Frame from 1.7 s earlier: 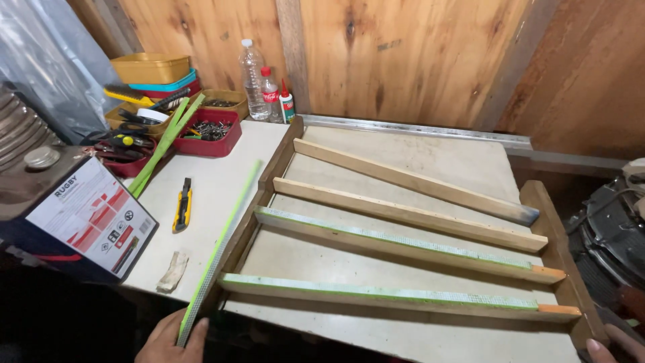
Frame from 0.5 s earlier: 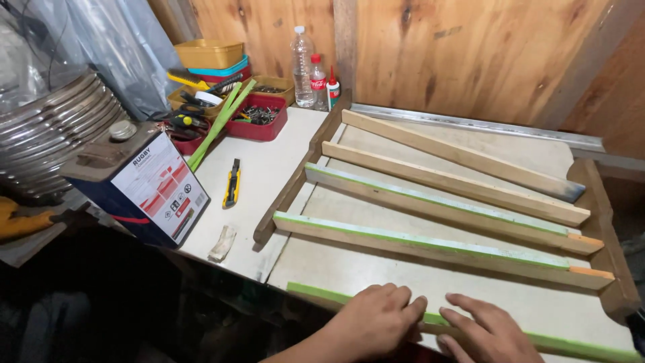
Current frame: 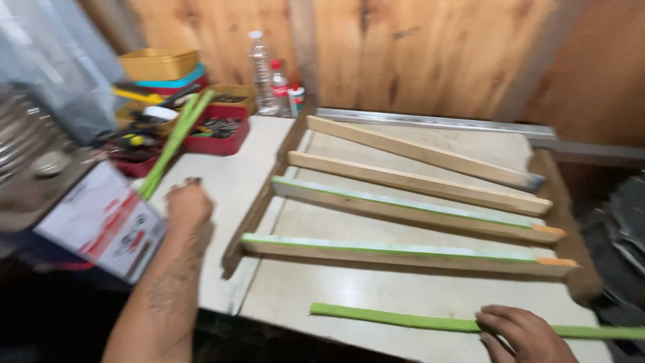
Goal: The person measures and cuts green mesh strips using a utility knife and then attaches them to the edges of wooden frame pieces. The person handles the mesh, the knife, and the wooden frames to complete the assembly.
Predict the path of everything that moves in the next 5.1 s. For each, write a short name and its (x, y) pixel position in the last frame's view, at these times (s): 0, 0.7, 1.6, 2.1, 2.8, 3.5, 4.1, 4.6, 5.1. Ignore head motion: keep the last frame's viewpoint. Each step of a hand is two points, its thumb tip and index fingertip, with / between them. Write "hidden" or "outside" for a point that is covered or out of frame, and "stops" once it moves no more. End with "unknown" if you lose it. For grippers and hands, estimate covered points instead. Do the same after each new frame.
long green mesh strip: (476, 326) (525, 343) (613, 342) (636, 346) outside outside outside outside outside
yellow utility knife: (192, 184) (194, 180) (309, 289) (371, 315) (360, 307) stops
left hand: (202, 196)/(200, 190) (199, 198)/(183, 194) (308, 297)/(295, 278) (363, 316)/(351, 294) (353, 314)/(343, 298) stops
right hand: (479, 335)/(476, 314) (551, 357)/(539, 334) outside/(633, 339) outside/(634, 331) outside outside outside outside outside

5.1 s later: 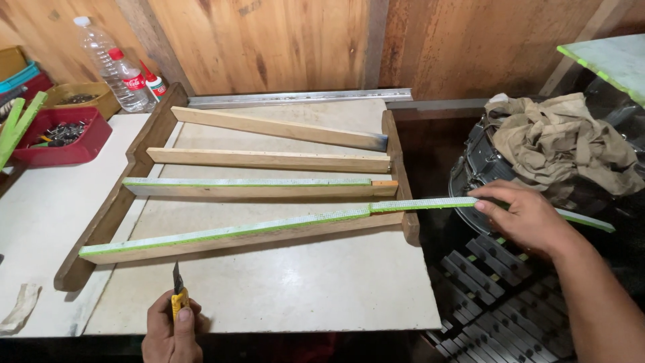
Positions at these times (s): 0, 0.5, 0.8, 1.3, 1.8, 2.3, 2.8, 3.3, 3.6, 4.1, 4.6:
long green mesh strip: (492, 204) (491, 203) (489, 204) (483, 209) (476, 209) (473, 209) (466, 206) (463, 206) stops
right hand: (479, 204)/(469, 196) (470, 205)/(461, 194) (461, 203)/(449, 191) (436, 200)/(428, 192) (417, 202)/(411, 196) (415, 206)/(409, 201) (410, 206)/(403, 200) stops

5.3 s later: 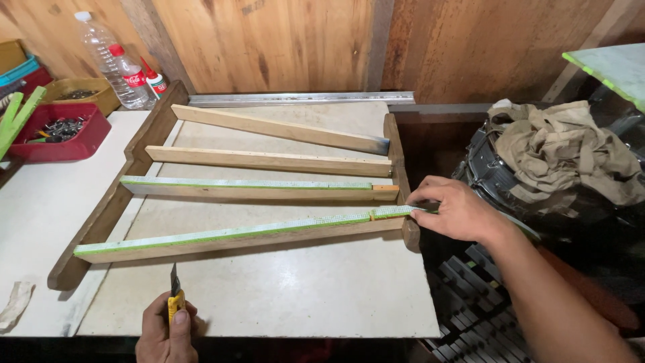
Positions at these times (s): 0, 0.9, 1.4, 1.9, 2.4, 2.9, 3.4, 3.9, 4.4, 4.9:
long green mesh strip: (464, 211) (455, 359) (443, 353) stops
yellow utility knife: (176, 300) (318, 362) (301, 354) (329, 348) (349, 338) (354, 333) (357, 329) (354, 335) (354, 335) (354, 329)
left hand: (178, 308)/(175, 294) outside/(318, 336) outside/(306, 345) outside/(322, 330) outside/(340, 327) outside/(346, 326) outside/(349, 324) outside/(344, 327) outside/(345, 329) outside/(346, 323)
right hand: (414, 214)/(408, 208) (363, 319)/(364, 306) (363, 317)/(363, 304) (364, 316)/(365, 304) stops

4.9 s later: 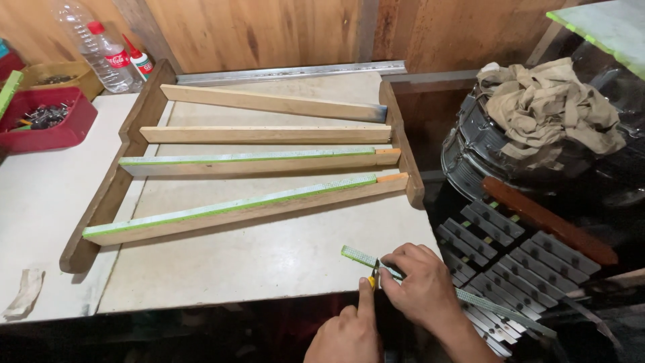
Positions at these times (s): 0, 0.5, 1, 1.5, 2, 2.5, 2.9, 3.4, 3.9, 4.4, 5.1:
long green mesh strip: (460, 293) (460, 293) (460, 295) (461, 294) (459, 291) (460, 291) (460, 293) (460, 293) (477, 306) (391, 217) (393, 229)
yellow utility knife: (371, 283) (373, 281) (370, 288) (369, 292) (365, 290) (373, 284) (373, 288) (370, 294) (355, 276) (265, 279) (234, 272)
left hand: (361, 325)/(363, 279) (369, 326)/(367, 276) (366, 330)/(367, 281) (362, 334)/(363, 286) (364, 343)/(358, 285) (371, 333)/(364, 278) (370, 330)/(367, 278) (363, 339)/(364, 289) (358, 317)/(347, 265) (267, 297)/(263, 269) (224, 290)/(228, 257)
right hand: (383, 269)/(382, 262) (383, 269)/(382, 262) (383, 269)/(381, 262) (383, 270)/(381, 264) (383, 271)/(384, 264) (384, 270)/(384, 263) (385, 271)/(385, 264) (385, 271)/(385, 264) (393, 268)/(392, 258) (287, 242)/(289, 229) (364, 268)/(364, 252)

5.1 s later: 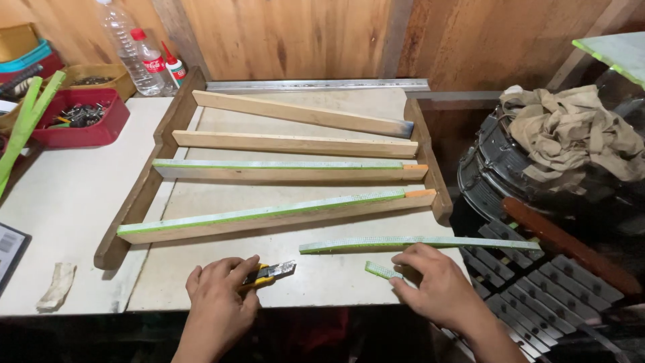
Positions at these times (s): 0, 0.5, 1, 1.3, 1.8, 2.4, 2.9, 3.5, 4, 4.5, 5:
yellow utility knife: (260, 276) (259, 276) (227, 283) stops
short green mesh piece: (383, 271) (430, 206) (432, 188) (435, 181) (438, 180) (434, 183) stops
left hand: (252, 293)/(256, 261) (252, 273)/(246, 251) (397, 193)/(401, 185) (429, 185)/(431, 180) (424, 185)/(425, 181) (420, 189)/(421, 185) stops
right hand: (393, 280)/(392, 265) (436, 216)/(434, 210) (440, 191)/(436, 183) (440, 188)/(434, 182) (446, 180)/(439, 175) (462, 190)/(448, 183) (458, 192)/(444, 184) stops

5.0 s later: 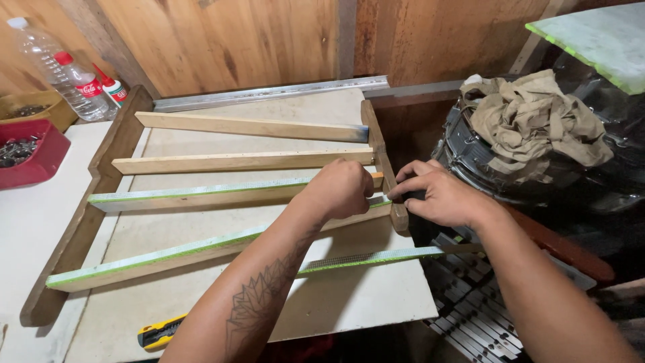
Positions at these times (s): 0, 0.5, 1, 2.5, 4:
left hand: (365, 204)/(371, 199) (354, 203)/(355, 201) (349, 211)/(345, 211) (352, 211)/(348, 212) (249, 270)/(251, 254)
right hand: (409, 204)/(393, 197) (404, 211)/(388, 203) (386, 225)/(368, 210) (388, 228)/(367, 210) (366, 281)/(383, 270)

